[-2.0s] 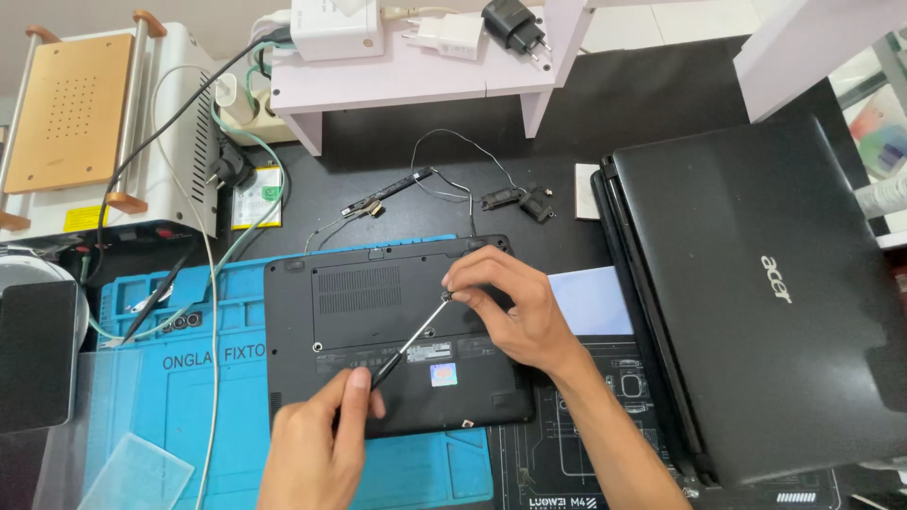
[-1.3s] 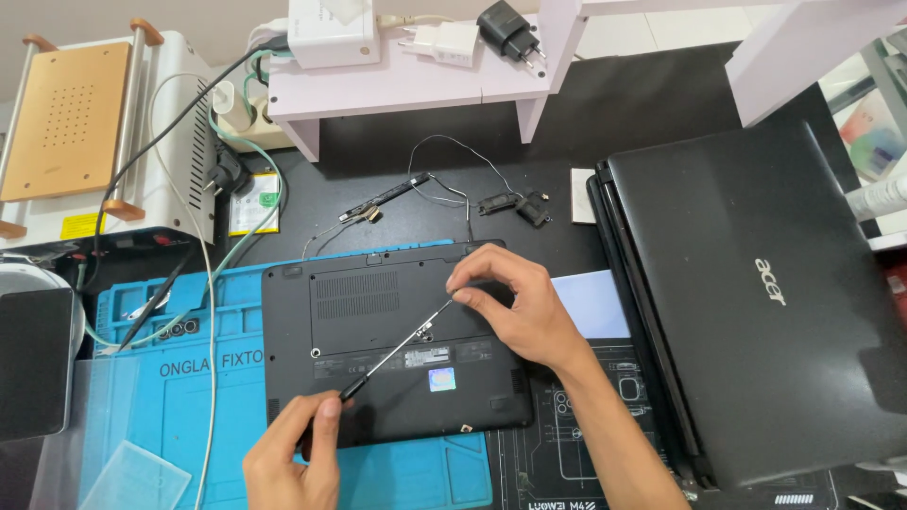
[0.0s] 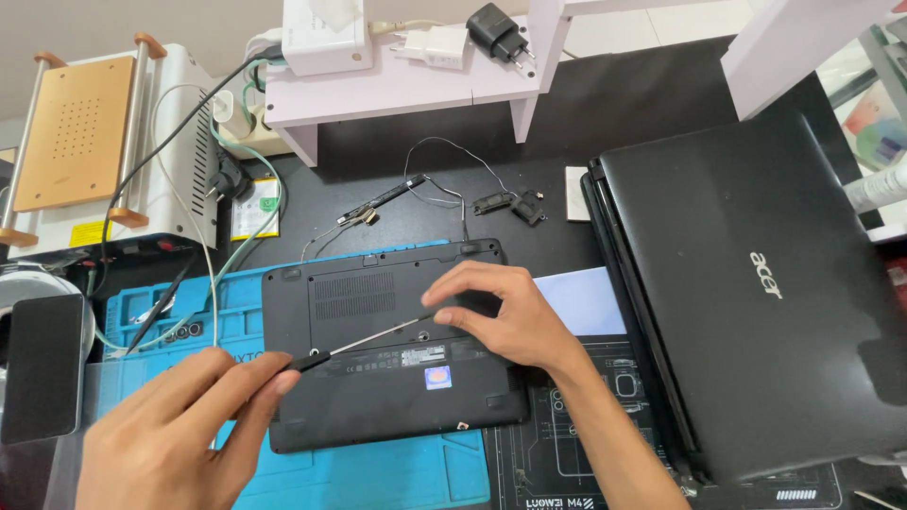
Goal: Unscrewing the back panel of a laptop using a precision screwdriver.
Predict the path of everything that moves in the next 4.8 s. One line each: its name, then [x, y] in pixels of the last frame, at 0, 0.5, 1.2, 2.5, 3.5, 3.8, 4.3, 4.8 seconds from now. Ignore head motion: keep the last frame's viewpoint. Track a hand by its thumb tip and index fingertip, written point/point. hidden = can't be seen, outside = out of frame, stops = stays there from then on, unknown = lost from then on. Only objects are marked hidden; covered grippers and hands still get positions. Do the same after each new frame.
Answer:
black-handled precision screwdriver: [327, 356] [364, 352] hidden hidden hidden hidden hidden hidden
left hand: [279, 386]/[276, 361] [344, 381]/[333, 356] [375, 386]/[391, 345] [395, 371]/[389, 339] [382, 382]/[403, 334] [361, 372]/[371, 337] [365, 376]/[379, 337] [400, 372]/[416, 337]
right hand: [439, 319]/[429, 304] [447, 296]/[438, 270] [446, 295]/[438, 274] [441, 322]/[432, 279] [441, 317]/[433, 279] [437, 326]/[431, 279] [436, 325]/[433, 280] [446, 319]/[434, 278]

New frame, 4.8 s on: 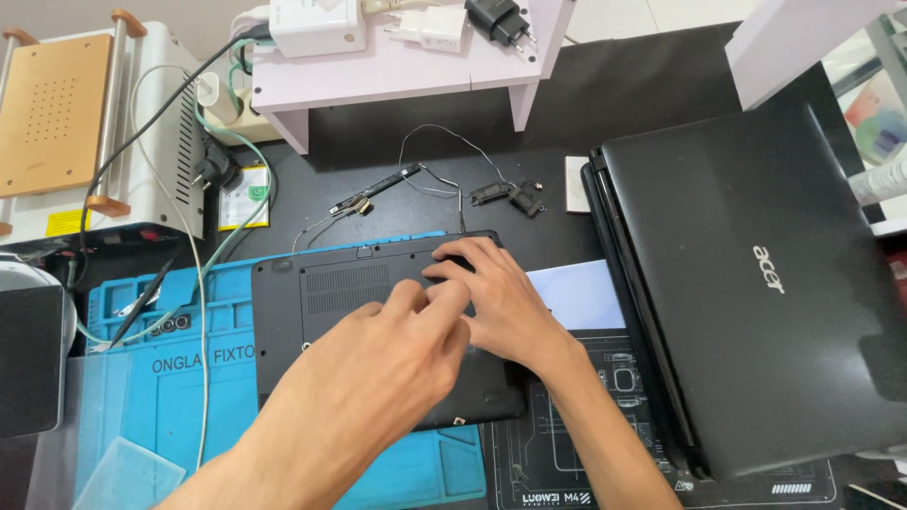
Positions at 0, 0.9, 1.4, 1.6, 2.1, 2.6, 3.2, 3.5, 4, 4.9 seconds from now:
black-handled precision screwdriver: hidden hidden [320, 276] [329, 269] [335, 278] [332, 280] [324, 285] [330, 287] [337, 281] [367, 229]
left hand: [399, 369]/[415, 334] [383, 382]/[383, 364] [272, 286]/[261, 272] [288, 272]/[291, 258] [297, 276]/[302, 267] [289, 284]/[295, 272] [276, 292]/[270, 288] [283, 291]/[276, 291] [292, 290]/[287, 284] [339, 242]/[330, 229]
right hand: [444, 316]/[432, 274] [449, 313]/[435, 274] [463, 278]/[462, 244] [455, 282]/[452, 237] [423, 303]/[424, 286] [452, 292]/[446, 283] [450, 292]/[455, 281] [450, 291]/[454, 280] [453, 284]/[457, 274] [498, 241]/[494, 221]

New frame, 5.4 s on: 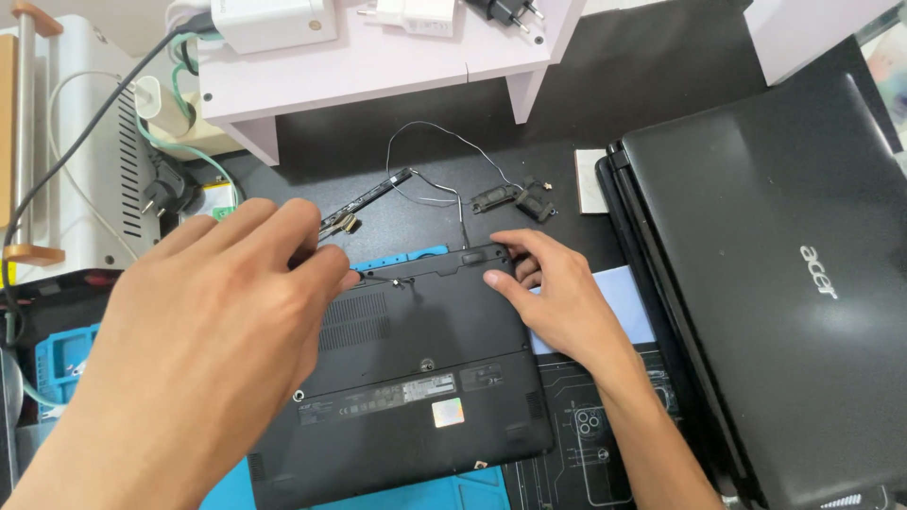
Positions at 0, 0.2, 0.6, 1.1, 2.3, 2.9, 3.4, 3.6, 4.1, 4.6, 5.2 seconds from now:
black-handled precision screwdriver: [363, 278] [384, 275] hidden hidden hidden hidden hidden hidden hidden hidden hidden
left hand: [311, 299]/[312, 286] [315, 306]/[337, 279] [334, 327]/[357, 274] [359, 314]/[371, 270] [335, 310]/[334, 290] [362, 320]/[375, 278] [385, 303]/[376, 297] [359, 304]/[372, 274] [378, 318]/[379, 301] [348, 318]/[377, 265] [380, 313]/[415, 273]
right hand: [488, 281]/[493, 239] [487, 280]/[493, 238] [487, 280]/[493, 239] [488, 282]/[494, 240] [455, 292]/[489, 238] [442, 326]/[440, 316] [443, 325]/[444, 319] [447, 327]/[433, 308] [439, 327]/[440, 318] [440, 329]/[423, 299] [447, 319]/[438, 300]

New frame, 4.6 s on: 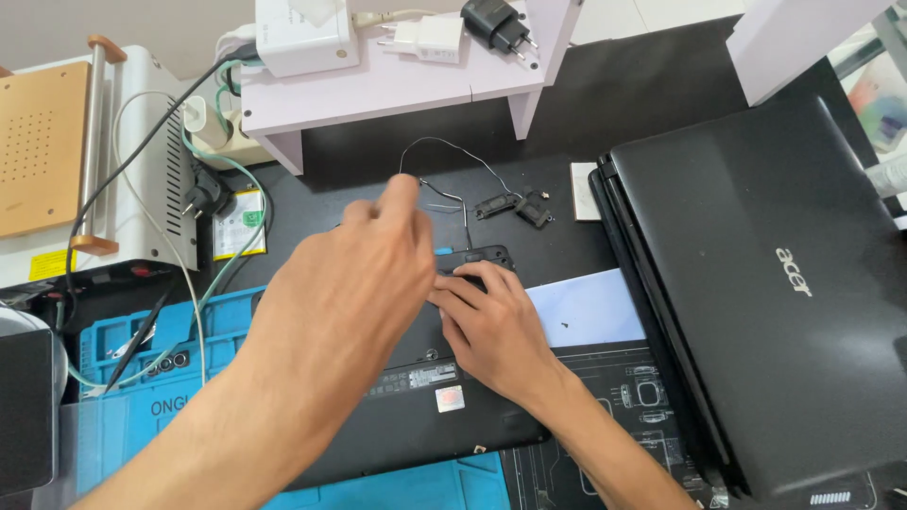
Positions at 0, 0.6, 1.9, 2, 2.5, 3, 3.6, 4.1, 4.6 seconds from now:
left hand: [366, 297]/[392, 251] [393, 294]/[424, 259] [338, 279]/[361, 246] [336, 279]/[356, 247] [336, 276]/[359, 246] [334, 282]/[360, 247] [343, 282]/[362, 250] stops

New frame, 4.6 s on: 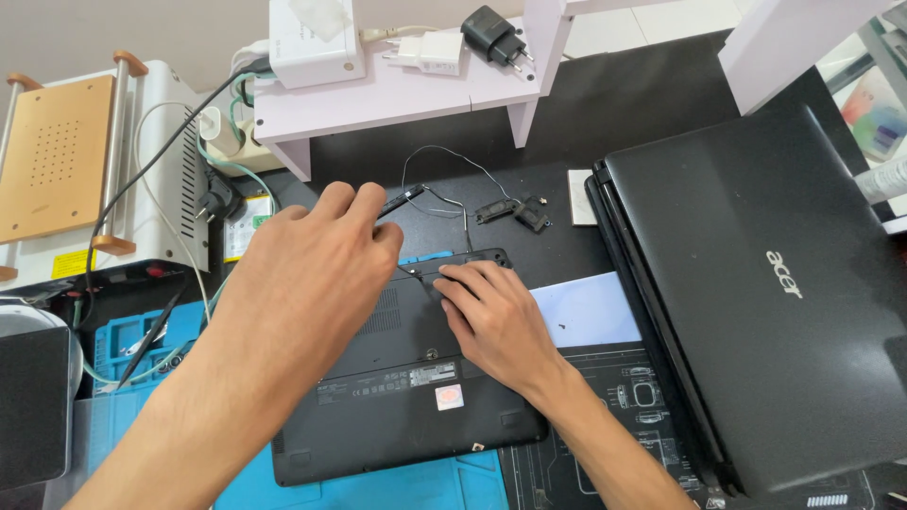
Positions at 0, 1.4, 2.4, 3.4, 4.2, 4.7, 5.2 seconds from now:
black-handled precision screwdriver: [402, 269] [385, 268] [355, 298] [355, 305] [360, 323] [332, 312] [330, 311]
left hand: [344, 278]/[363, 248] [323, 283]/[334, 264] [315, 303]/[314, 293] [315, 306]/[315, 301] [324, 315]/[306, 337] [294, 322]/[288, 326] [281, 325]/[283, 314]
right hand: [449, 306]/[441, 284] [442, 311]/[443, 277] [431, 313]/[433, 289] [443, 321]/[440, 305] [442, 324]/[437, 311] [455, 296]/[448, 289] [452, 298]/[449, 289]

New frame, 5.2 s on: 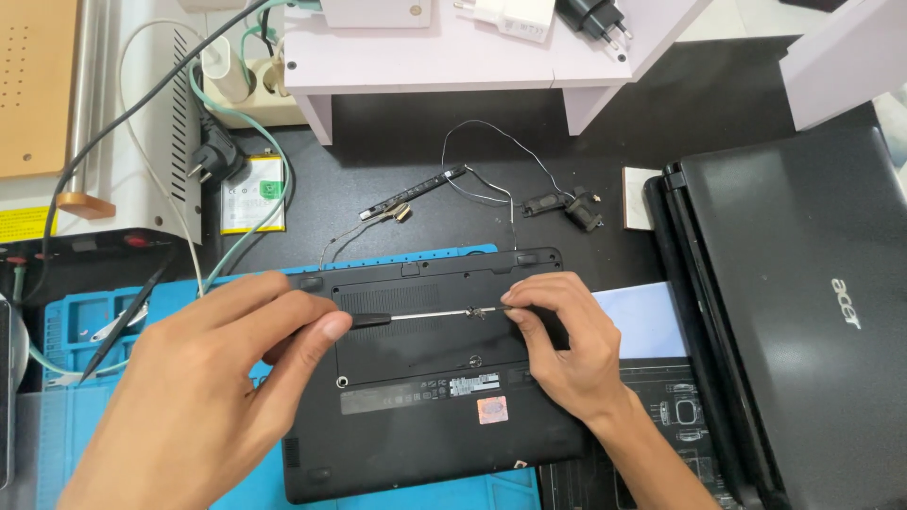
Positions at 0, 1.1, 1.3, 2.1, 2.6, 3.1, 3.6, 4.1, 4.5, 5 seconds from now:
black-handled precision screwdriver: [387, 319] [342, 377] [271, 428] [296, 408] hidden hidden hidden [297, 393] [303, 398] [307, 399]
left hand: [327, 333]/[326, 318] [293, 417]/[284, 390] [218, 479]/[200, 458] [236, 459]/[245, 433] [308, 471]/[315, 423] [324, 456]/[280, 426] [301, 458]/[293, 433] [242, 446]/[237, 410] [241, 451]/[246, 407] [239, 451]/[246, 407]
right hand: [513, 307]/[517, 298] [474, 344]/[490, 275] [468, 349]/[470, 288] [454, 386]/[445, 318] [456, 385]/[445, 318] [456, 383]/[446, 318] [455, 383]/[440, 323] stops

